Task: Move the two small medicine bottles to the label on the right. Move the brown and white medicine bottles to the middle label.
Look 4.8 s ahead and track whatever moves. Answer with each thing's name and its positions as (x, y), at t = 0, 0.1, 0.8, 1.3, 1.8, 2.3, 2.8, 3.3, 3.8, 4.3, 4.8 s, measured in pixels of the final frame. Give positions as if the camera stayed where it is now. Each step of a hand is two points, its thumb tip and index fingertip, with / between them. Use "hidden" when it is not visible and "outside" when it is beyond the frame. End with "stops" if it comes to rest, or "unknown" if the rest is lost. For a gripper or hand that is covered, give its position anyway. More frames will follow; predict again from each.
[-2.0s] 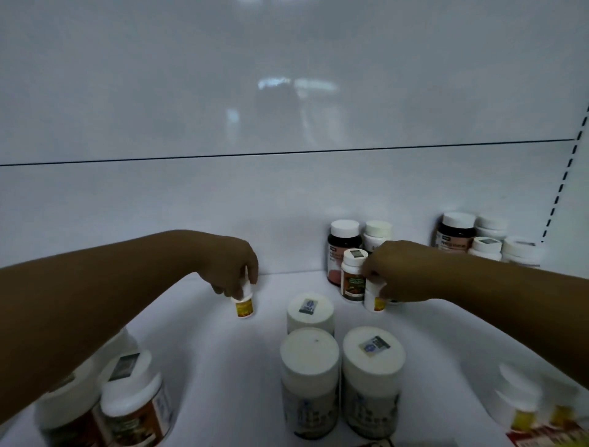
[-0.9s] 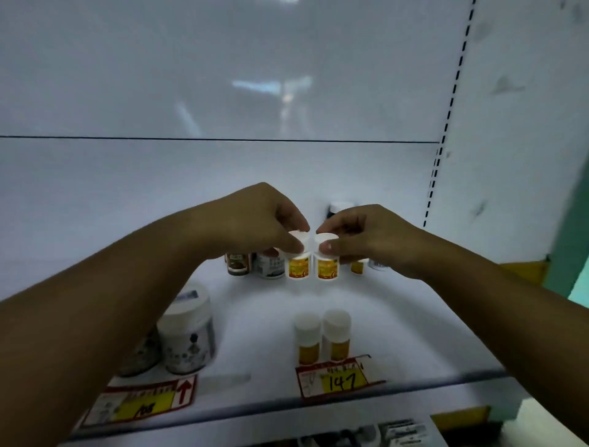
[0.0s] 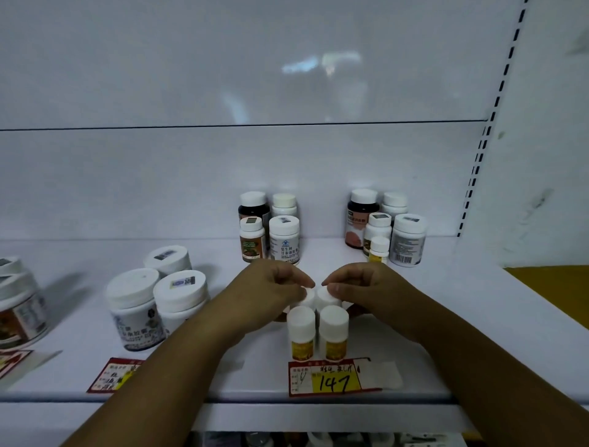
white bottle with orange-brown and green label: (252, 240) (252, 240) (253, 241) (245, 224) (175, 206) (122, 227) (59, 241) (46, 270) (49, 274) stops
wide white bottle with blue logo: (284, 240) (284, 240) (284, 240) (270, 231) (218, 244) (204, 262) stops
white bottle with red label: (284, 206) (284, 206) (284, 206) (284, 206) (284, 206) (284, 206) (284, 206) (284, 206) (284, 206) (284, 206) (276, 218)
left hand: (304, 286)/(318, 284) (307, 285)/(320, 279) (245, 231)/(257, 219) (248, 203)/(249, 199) (168, 181)/(177, 178) (115, 205)/(125, 199) (54, 225)/(68, 214) (39, 244)/(41, 244) (69, 241)/(81, 234) (226, 205)/(242, 189) (251, 203)/(252, 196)
right hand: (327, 289)/(322, 287) (328, 286)/(323, 286) (284, 231)/(287, 215) (266, 219)/(274, 210) (213, 237)/(215, 218) (192, 256)/(203, 249) (46, 240)/(59, 230) (38, 280)/(41, 270) (73, 224)/(86, 215) (279, 201)/(286, 186) (268, 201)/(277, 192)

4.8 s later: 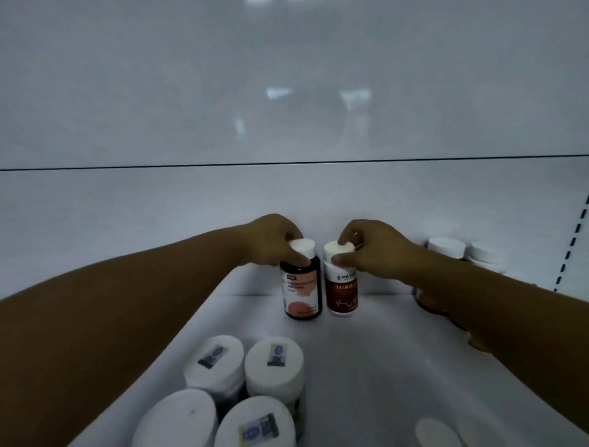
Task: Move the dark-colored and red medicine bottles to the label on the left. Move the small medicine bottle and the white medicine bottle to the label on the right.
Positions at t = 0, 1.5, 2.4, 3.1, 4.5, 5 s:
dark bottle with pink label and white cap: (301, 280) outside outside outside hidden hidden
white bottle with red label: (341, 278) outside outside stops
wide white bottle with blue logo: (528, 305) (528, 305) (528, 305) (528, 305) (528, 305) (537, 315)
left hand: (309, 260)/(304, 247) outside outside outside (460, 291)/(450, 280) (503, 336)/(489, 307)
right hand: (329, 257)/(338, 244) outside outside outside (537, 274)/(516, 256) (523, 307)/(523, 282)

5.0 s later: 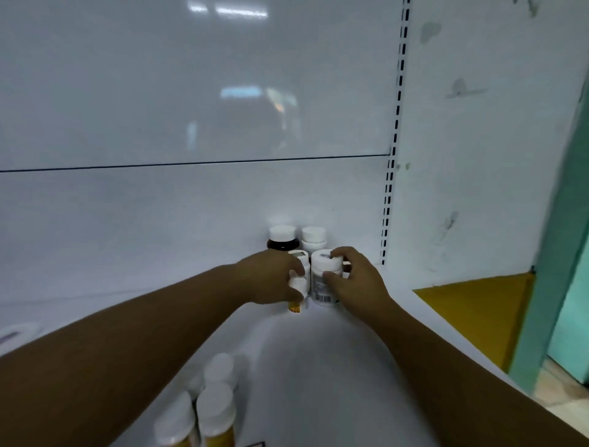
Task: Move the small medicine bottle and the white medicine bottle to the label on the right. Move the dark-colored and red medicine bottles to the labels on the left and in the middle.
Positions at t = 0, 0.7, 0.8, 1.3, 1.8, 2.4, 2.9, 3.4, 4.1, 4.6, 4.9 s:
small white bottle with yellow label: (297, 295) (265, 298) (255, 305) (191, 310) (196, 347) stops
wide white bottle with blue logo: (326, 277) (305, 289) (296, 294) (241, 300) (244, 307) (217, 289) (1, 249) (46, 286) (67, 310) stops
dark bottle with pink label and white cap: (283, 240) (283, 240) (283, 240) (283, 240) (283, 240) (283, 240) (283, 240) (283, 240) (283, 240) (281, 255) (283, 258)
white bottle with red label: (314, 240) (314, 240) (314, 240) (314, 240) (314, 240) (314, 240) (314, 240) (314, 240) (314, 240) (314, 254) (315, 254)
left hand: (303, 296)/(304, 276) (268, 279)/(273, 279) (256, 285)/(262, 285) (199, 285)/(204, 273) (207, 341)/(207, 325) (215, 301)/(199, 262) outside/(15, 208) (28, 258)/(34, 264) (120, 234)/(130, 225) (280, 242)/(285, 217) (290, 240)/(282, 227)
right hand: (323, 272)/(328, 253) (310, 268)/(291, 257) (304, 273)/(283, 259) (232, 280)/(231, 260) (230, 289)/(236, 259) (225, 255)/(216, 247) outside/(11, 195) (44, 260)/(48, 251) (158, 245)/(163, 241) (312, 237)/(323, 223) (307, 237)/(314, 229)

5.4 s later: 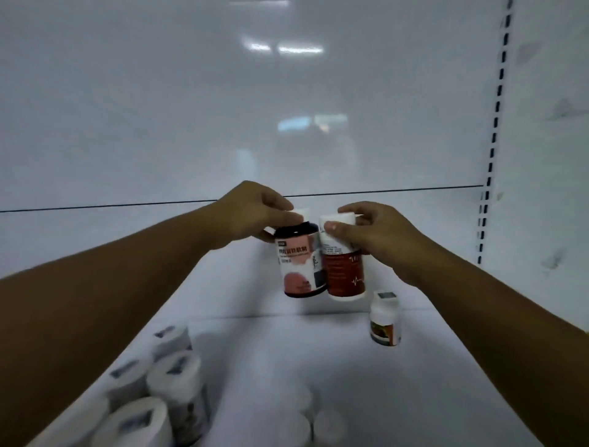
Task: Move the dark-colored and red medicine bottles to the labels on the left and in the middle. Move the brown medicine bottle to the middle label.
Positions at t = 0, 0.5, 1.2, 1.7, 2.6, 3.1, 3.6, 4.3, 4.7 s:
dark bottle with pink label and white cap: (300, 255) outside outside outside outside outside hidden hidden hidden
white bottle with red label: (343, 257) (26, 277) outside outside outside outside stops
left hand: (298, 219)/(292, 214) outside outside outside outside outside outside (231, 292)/(258, 276) (291, 291)/(299, 282)
right hand: (326, 222)/(333, 211) outside/(32, 232) outside outside outside outside outside (276, 292)/(296, 271) (375, 288)/(377, 268)

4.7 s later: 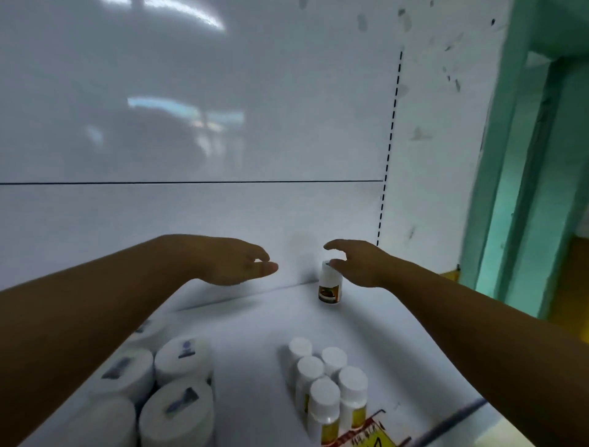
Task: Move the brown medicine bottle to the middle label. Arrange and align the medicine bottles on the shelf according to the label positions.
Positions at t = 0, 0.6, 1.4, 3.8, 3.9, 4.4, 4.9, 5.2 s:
white bottle with orange-brown and green label: (330, 283) (265, 260) outside outside stops
left hand: (278, 265)/(269, 260) (266, 270)/(257, 258) outside outside outside (79, 397)/(131, 364) (76, 399)/(122, 363) (84, 395)/(126, 361)
right hand: (330, 258)/(325, 244) (278, 236)/(275, 229) outside outside (141, 321)/(145, 287) (199, 349)/(161, 363) (194, 302)/(189, 283) (138, 327)/(154, 326)

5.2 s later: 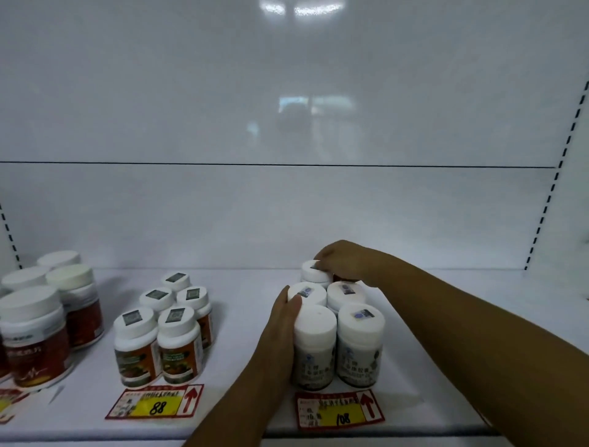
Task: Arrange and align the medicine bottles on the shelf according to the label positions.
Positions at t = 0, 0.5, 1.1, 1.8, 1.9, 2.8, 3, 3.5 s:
left hand: (302, 293)/(316, 284) (297, 292)/(307, 284) (457, 306)/(451, 284) (464, 314)/(431, 297) (467, 311)/(435, 293) (155, 388)/(167, 308) (124, 412)/(143, 327) (97, 355)/(119, 289)
right hand: (315, 267)/(320, 271) (308, 252)/(306, 253) (513, 268)/(491, 258) (487, 306)/(450, 305) (492, 304)/(458, 310) (191, 434)/(200, 336) outside/(165, 360) (116, 406)/(133, 313)

